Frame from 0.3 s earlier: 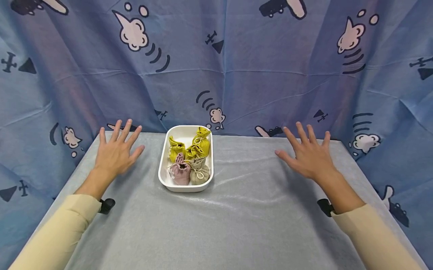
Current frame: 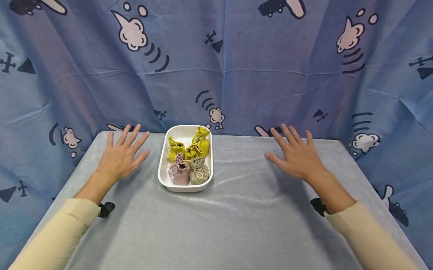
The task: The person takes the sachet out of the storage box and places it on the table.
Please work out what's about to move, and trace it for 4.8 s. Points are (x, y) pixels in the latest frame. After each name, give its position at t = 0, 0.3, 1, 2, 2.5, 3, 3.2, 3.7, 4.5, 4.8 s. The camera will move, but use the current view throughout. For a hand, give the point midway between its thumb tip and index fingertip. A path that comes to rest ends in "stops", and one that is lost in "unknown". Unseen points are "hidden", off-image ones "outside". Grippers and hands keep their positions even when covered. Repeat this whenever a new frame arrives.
beige drawstring sachet: (198, 173) (198, 173) (198, 173) (198, 173) (198, 173) (198, 173) (197, 174) (198, 173) (201, 168) (210, 161)
left hand: (156, 142) (165, 150) (174, 161) unknown
right hand: (276, 142) (264, 143) (247, 149) (213, 161) (203, 162) (200, 166) (200, 167) (202, 166) (209, 153) (217, 147)

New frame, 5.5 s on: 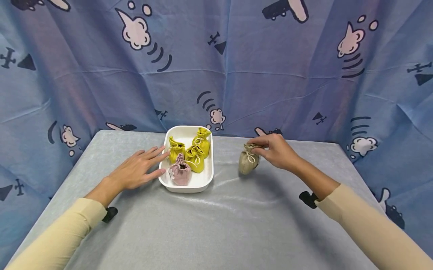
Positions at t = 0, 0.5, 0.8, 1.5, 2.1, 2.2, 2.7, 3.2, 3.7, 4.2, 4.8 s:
beige drawstring sachet: (248, 160) (262, 164) stops
right hand: (256, 148) (271, 151) (273, 154) (271, 153) (249, 149) (244, 149) (213, 150) (194, 157) (186, 160) (183, 163) (185, 166)

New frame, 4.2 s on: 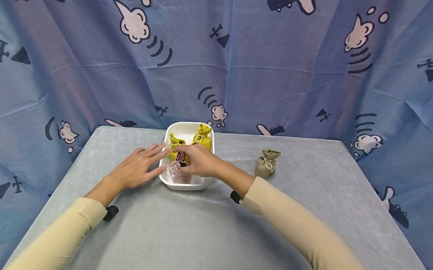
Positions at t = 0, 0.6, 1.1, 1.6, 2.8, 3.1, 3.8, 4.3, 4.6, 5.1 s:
pink drawstring sachet: (181, 172) (181, 172) (186, 172) (193, 168) (227, 155) (238, 154) (248, 163) (249, 167) (248, 168) (246, 162)
right hand: (184, 161) (186, 164) (188, 164) (195, 159) (232, 142) (244, 141) (255, 149) (254, 153) (254, 154) (247, 149)

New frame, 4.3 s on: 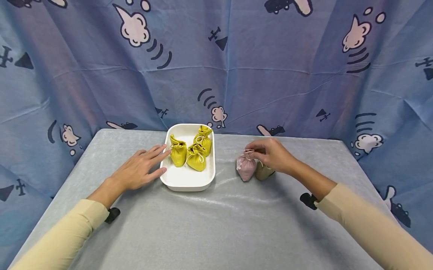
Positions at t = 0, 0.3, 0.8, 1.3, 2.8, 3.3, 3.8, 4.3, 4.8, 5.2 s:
yellow drawstring sachet: (196, 158) (196, 158) (196, 158) (196, 158) (196, 158) (195, 159) (196, 160) (199, 159) (201, 152) (210, 146)
right hand: (254, 153) (254, 154) (247, 150) (232, 148) (198, 151) (198, 154) (200, 151) (202, 148) (206, 140) (214, 132)

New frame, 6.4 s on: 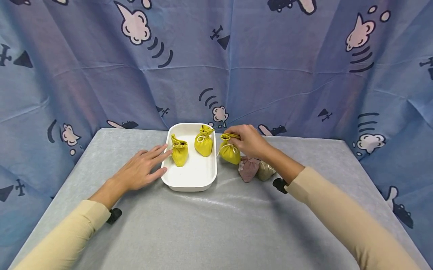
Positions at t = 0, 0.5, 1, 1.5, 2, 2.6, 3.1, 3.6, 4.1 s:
yellow drawstring sachet: (229, 150) (226, 156) (227, 159) stops
right hand: (233, 137) (231, 143) (231, 149) (228, 144) (220, 135) (215, 130) (211, 130) stops

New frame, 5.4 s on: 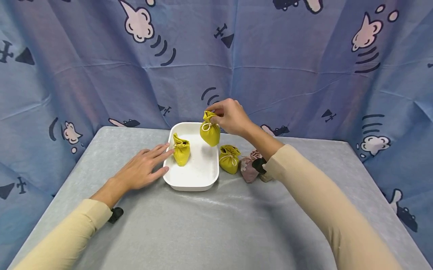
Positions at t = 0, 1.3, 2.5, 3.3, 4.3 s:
yellow drawstring sachet: (210, 130) (243, 137) (240, 145) stops
right hand: (215, 115) (249, 123) (242, 129) (220, 130) (190, 138)

